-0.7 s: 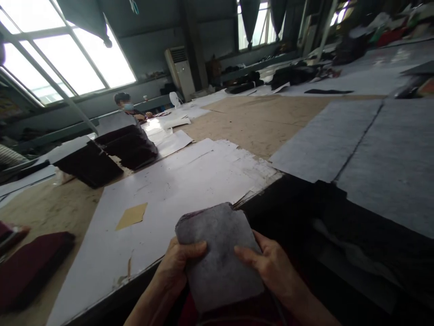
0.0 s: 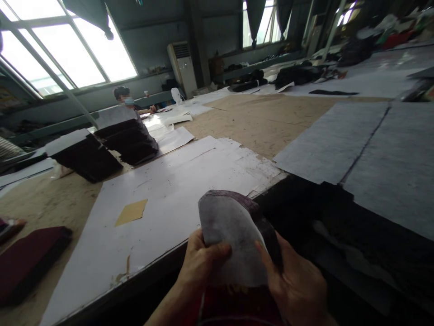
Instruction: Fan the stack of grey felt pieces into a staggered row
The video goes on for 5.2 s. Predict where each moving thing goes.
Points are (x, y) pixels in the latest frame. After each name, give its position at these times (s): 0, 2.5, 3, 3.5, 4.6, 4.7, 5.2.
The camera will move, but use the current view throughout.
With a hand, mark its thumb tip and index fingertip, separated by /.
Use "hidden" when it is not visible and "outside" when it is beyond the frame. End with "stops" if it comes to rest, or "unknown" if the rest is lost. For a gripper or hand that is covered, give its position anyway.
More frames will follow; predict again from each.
stack of grey felt pieces: (235, 239) (272, 260) (282, 264) (280, 269) (292, 301) (290, 301) (261, 250)
right hand: (260, 244)/(260, 232) (289, 259)/(287, 241) (301, 273)/(295, 252) (342, 279)/(324, 249) (263, 244)/(275, 252) (268, 264)/(280, 258) (295, 229)/(293, 220)

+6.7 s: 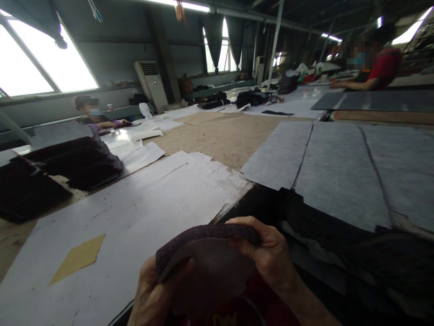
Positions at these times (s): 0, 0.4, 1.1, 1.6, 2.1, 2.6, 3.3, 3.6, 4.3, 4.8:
stack of grey felt pieces: (207, 263) (209, 263) (212, 252) (209, 257) (197, 252) (168, 196) (167, 188) (163, 186) (161, 179) (158, 180)
left hand: (192, 259)/(189, 248) (199, 262)/(196, 248) (179, 241)/(186, 232) (173, 236)/(176, 229) (176, 248)/(179, 238) (158, 187)/(157, 184) (157, 178)/(156, 180) (151, 175)/(154, 178) (150, 172)/(150, 172) (149, 174)/(146, 173)
right hand: (228, 241)/(227, 229) (238, 231)/(233, 223) (230, 237)/(236, 231) (224, 239)/(229, 226) (210, 227)/(210, 218) (174, 177)/(175, 174) (171, 172)/(173, 174) (169, 170)/(170, 170) (164, 165)/(165, 165) (162, 166)/(163, 167)

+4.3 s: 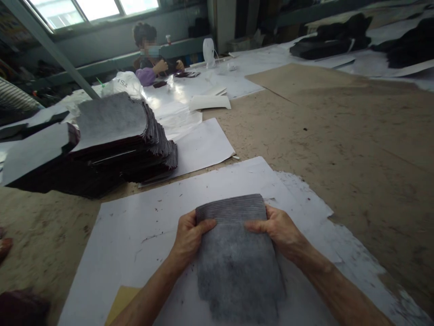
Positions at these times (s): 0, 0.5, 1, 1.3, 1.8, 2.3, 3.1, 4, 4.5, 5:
stack of grey felt pieces: (237, 257) (232, 259) (229, 249) (235, 265) (235, 264) (235, 250) (230, 255) (234, 257) stops
left hand: (217, 221)/(215, 213) (215, 226)/(210, 217) (214, 224)/(210, 213) (214, 235)/(205, 220) (212, 233)/(207, 218) (215, 229)/(212, 220) (209, 234)/(207, 225) (216, 228)/(211, 217) (214, 225)/(209, 214) (216, 234)/(210, 219)
right hand: (245, 221)/(242, 210) (242, 225)/(237, 211) (242, 217)/(240, 205) (244, 232)/(243, 225) (248, 230)/(246, 221) (257, 211)/(247, 207) (247, 227)/(239, 222) (248, 233)/(247, 221) (247, 231)/(247, 220) (251, 240)/(249, 225)

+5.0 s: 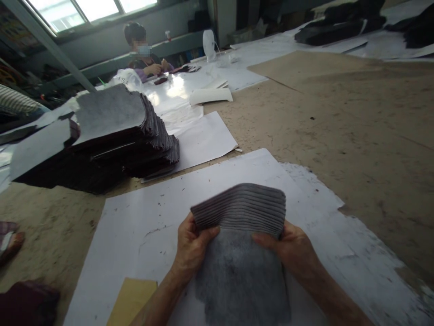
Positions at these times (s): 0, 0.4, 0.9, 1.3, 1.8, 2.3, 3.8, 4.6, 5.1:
stack of grey felt pieces: (241, 254) (243, 235) (240, 242) (243, 254) (238, 257) (241, 268) (247, 259) (241, 243) (240, 237)
left hand: (220, 228)/(213, 213) (220, 225)/(224, 217) (222, 239)/(226, 238) (222, 248)/(227, 248) (216, 256)/(201, 243) (233, 283)/(202, 253) (218, 227)/(213, 212) (218, 206)/(214, 195) (212, 197)/(207, 188)
right hand: (256, 234)/(254, 219) (261, 226)/(256, 219) (256, 229)/(255, 219) (257, 232)/(257, 224) (261, 236)/(272, 216) (251, 258)/(256, 221) (252, 223)/(252, 212) (248, 207)/(243, 192) (247, 195)/(249, 182)

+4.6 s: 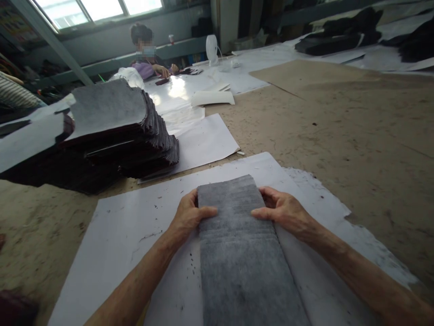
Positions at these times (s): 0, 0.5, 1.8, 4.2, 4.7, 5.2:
stack of grey felt pieces: (243, 251) (241, 244) (237, 240) (246, 282) (247, 282) (245, 279)
left hand: (219, 210)/(215, 198) (212, 200)/(207, 190) (203, 206)/(203, 192) (212, 236)/(214, 211) stops
right hand: (251, 211)/(246, 195) (250, 198)/(251, 185) (234, 284)/(224, 245) outside unknown

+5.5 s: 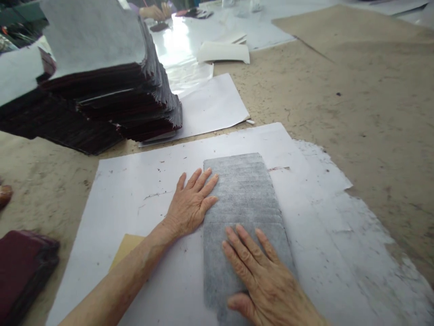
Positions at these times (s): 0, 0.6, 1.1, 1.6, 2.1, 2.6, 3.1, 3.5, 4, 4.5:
stack of grey felt pieces: (245, 233) (242, 232) (244, 232) (245, 239) (243, 244) (242, 243) (244, 244) (248, 256) (242, 255) (248, 252)
right hand: (226, 299)/(222, 247) (222, 267)/(217, 213) (220, 298)/(208, 240) (231, 325)/(213, 288) (243, 325)/(227, 299) outside/(250, 296) (265, 263)/(267, 228) (292, 275)/(284, 256) (281, 266)/(291, 286) (282, 264)/(290, 285)

